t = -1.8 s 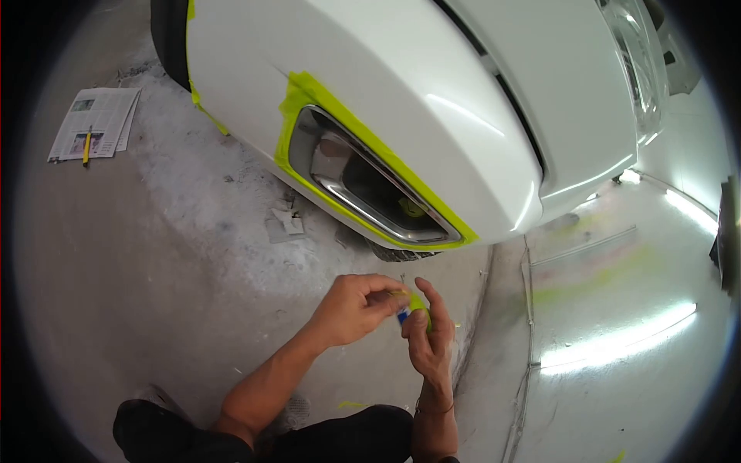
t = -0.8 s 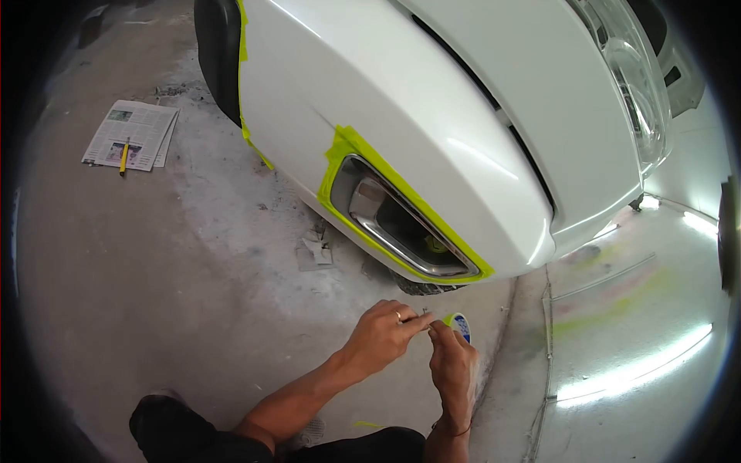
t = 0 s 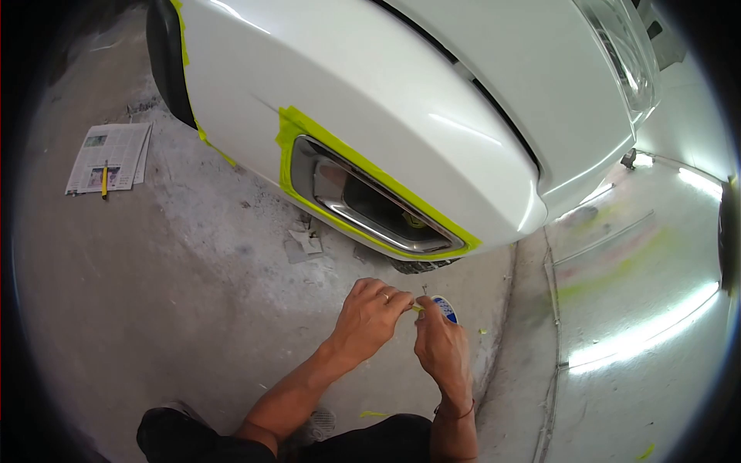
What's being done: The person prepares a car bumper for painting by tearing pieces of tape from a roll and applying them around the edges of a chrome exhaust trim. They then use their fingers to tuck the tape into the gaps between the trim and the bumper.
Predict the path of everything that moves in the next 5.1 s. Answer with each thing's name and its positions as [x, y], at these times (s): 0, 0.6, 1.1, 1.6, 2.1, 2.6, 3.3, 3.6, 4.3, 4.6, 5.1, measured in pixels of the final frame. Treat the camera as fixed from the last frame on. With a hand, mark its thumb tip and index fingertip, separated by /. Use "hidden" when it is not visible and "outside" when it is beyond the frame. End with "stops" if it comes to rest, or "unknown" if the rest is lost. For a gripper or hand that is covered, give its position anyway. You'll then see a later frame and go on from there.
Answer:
roll of yellow-green masking tape: [440, 313] [463, 309] [484, 309] [482, 310] [484, 314] [486, 319] [487, 325] [479, 307] [454, 305] [430, 310] [424, 293]
torn piece of yellow-green tape: [417, 307] [418, 273] [418, 240] hidden hidden hidden hidden hidden hidden hidden hidden
left hand: [401, 308]/[407, 301] [407, 268]/[408, 257] [410, 241]/[415, 229] [412, 232]/[408, 219] [413, 228]/[408, 213] [412, 228]/[408, 216] [411, 250]/[422, 229] [439, 273]/[419, 231] [417, 278]/[411, 243] [423, 313]/[423, 284] [410, 280]/[411, 272]
right hand: [419, 317]/[421, 300] [488, 298]/[479, 299] [483, 300]/[478, 296] [479, 299]/[477, 297] [480, 303]/[477, 302] [479, 306]/[480, 305] [483, 317]/[484, 313] [484, 310]/[486, 299] [454, 310]/[505, 285] [420, 319]/[466, 278] [414, 295]/[454, 261]

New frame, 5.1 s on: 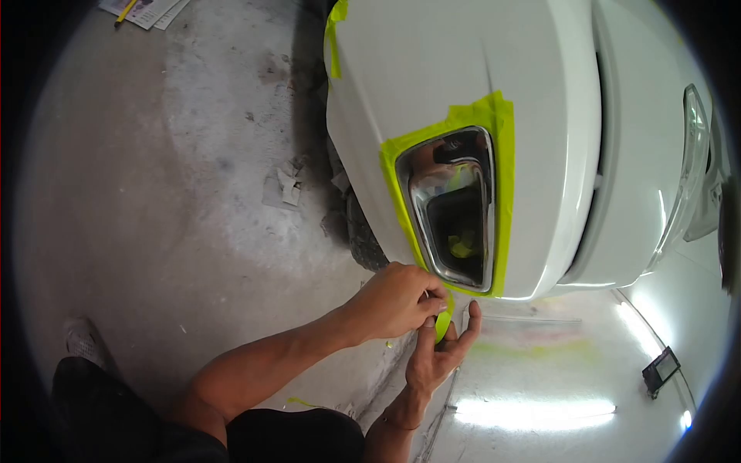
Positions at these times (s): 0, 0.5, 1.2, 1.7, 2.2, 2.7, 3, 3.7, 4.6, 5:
roll of yellow-green masking tape: [441, 322] [430, 320] [437, 331] [415, 337] [441, 310] [433, 297] hidden hidden [428, 304] hidden
torn piece of yellow-green tape: hidden hidden [444, 324] [456, 263] [461, 265] [460, 264] hidden hidden hidden hidden
left hand: [441, 307]/[440, 298] [431, 306]/[431, 299] [442, 324]/[444, 320] [451, 270]/[449, 256] [461, 248]/[447, 247] [460, 251]/[448, 252] [464, 251]/[457, 248] [457, 260]/[456, 257] [441, 269]/[455, 252] [449, 267]/[452, 253]
right hand: [427, 318]/[474, 303] [435, 326]/[444, 309] [445, 332]/[437, 324] [448, 332]/[445, 322] [449, 293]/[465, 285] [449, 287]/[461, 277] [461, 281]/[464, 272] [465, 272]/[464, 269] [464, 265]/[469, 262] [460, 264]/[467, 262]

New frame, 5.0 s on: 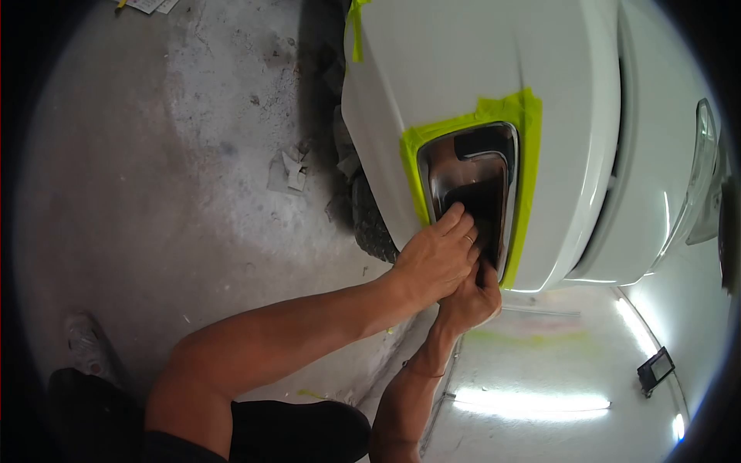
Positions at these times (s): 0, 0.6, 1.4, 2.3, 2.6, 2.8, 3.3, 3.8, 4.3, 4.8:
roll of yellow-green masking tape: hidden hidden [439, 286] [387, 352] [394, 340] [398, 342] [408, 340] [460, 323] [459, 322] [438, 331]
left hand: [463, 259]/[465, 244] [461, 257]/[455, 250] [463, 247]/[464, 240] [468, 245]/[469, 241] [457, 276]/[470, 254] [457, 278]/[468, 252] [456, 275]/[471, 243] [444, 340]/[458, 312] [429, 323]/[430, 314] [428, 336]/[438, 301]
right hand: [473, 255]/[479, 253] [469, 255]/[476, 252] [474, 259]/[473, 258] [406, 327]/[401, 316] [420, 325]/[416, 313] [422, 324]/[420, 311] [432, 326]/[440, 304] [429, 338]/[483, 320] [425, 336]/[474, 315] [418, 338]/[463, 314]

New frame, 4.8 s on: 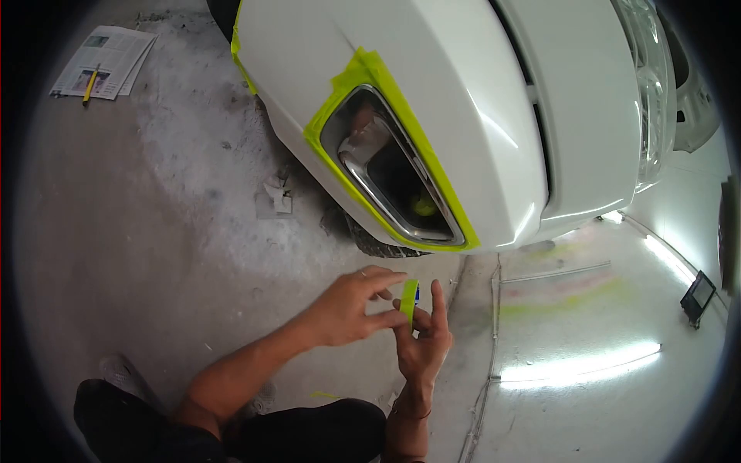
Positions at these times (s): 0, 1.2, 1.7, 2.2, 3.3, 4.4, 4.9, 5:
roll of yellow-green masking tape: [410, 303] [412, 299] [420, 303] [461, 301] [437, 270] stops
torn piece of yellow-green tape: hidden hidden [408, 294] [396, 265] [415, 203] hidden hidden hidden
left hand: [396, 309]/[399, 273] [389, 311]/[406, 286] [392, 310]/[400, 300] [333, 237]/[405, 244] [386, 234]/[397, 215] [395, 218]/[396, 202] [410, 217]/[404, 222] [410, 222]/[403, 225]
right hand: [395, 315]/[437, 282] [400, 308]/[401, 304] [405, 309]/[406, 306] [427, 296]/[431, 282] [406, 220]/[408, 218] [410, 210]/[418, 213] [405, 214]/[412, 216] [403, 215]/[414, 216]

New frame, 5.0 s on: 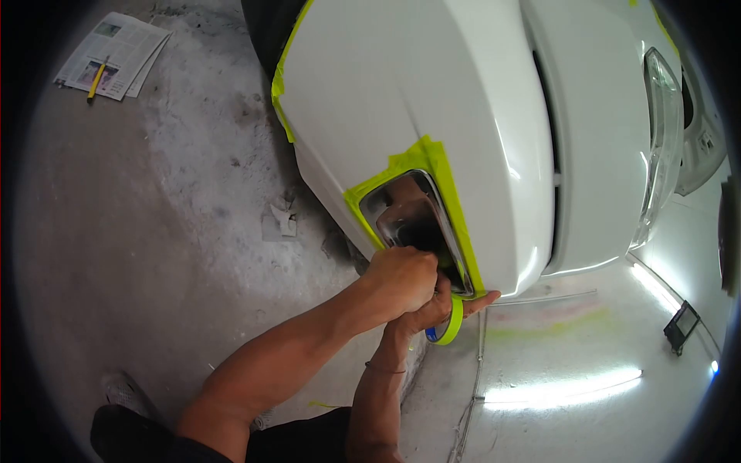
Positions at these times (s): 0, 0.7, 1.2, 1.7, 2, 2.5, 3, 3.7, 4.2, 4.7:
roll of yellow-green masking tape: [445, 319] [445, 320] [442, 328] [443, 325] [453, 353] [455, 361] [406, 358] [395, 360] [396, 346] [400, 339]
left hand: [430, 276]/[421, 277] [423, 256]/[428, 250] [385, 259]/[391, 257] [418, 278]/[424, 267] [434, 298]/[427, 272] [441, 298]/[450, 271] [409, 360]/[407, 338] [394, 354]/[394, 347] [385, 344]/[393, 330] [387, 344]/[386, 337]
right hand: [421, 266]/[429, 266] [431, 264]/[444, 268] [428, 272]/[440, 274] [439, 273]/[442, 284] [439, 314]/[443, 313] [433, 340]/[447, 328] [393, 366]/[436, 329] [378, 361]/[415, 327] [395, 349]/[396, 333] [394, 350]/[393, 345]

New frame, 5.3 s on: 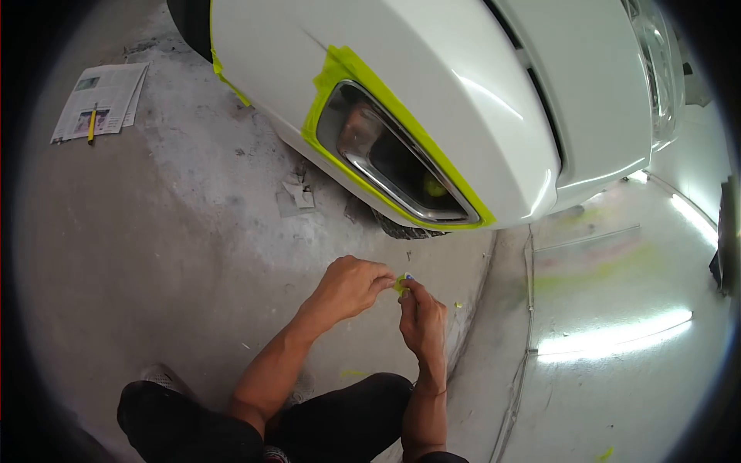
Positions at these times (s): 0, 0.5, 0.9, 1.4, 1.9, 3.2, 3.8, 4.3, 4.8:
roll of yellow-green masking tape: [405, 287] [411, 286] [411, 286] [438, 294] [462, 256] [450, 243] [445, 236] [443, 237] [448, 281]
torn piece of yellow-green tape: [398, 285] [401, 281] [399, 261] [397, 229] [403, 228] hidden hidden hidden hidden
left hand: [390, 284]/[390, 279] [391, 281]/[394, 258] [391, 292]/[399, 287] [396, 257]/[401, 243] [338, 219]/[392, 222] [405, 193]/[404, 185] [418, 185]/[408, 188] [407, 195]/[405, 205] [420, 189]/[417, 195]
right hand: [408, 294]/[404, 282] [411, 291]/[412, 285] [406, 293]/[404, 289] [462, 289]/[464, 280] [409, 251]/[421, 236] [397, 228]/[422, 195] [405, 217]/[413, 204] [405, 218]/[411, 207] [405, 261]/[430, 239]

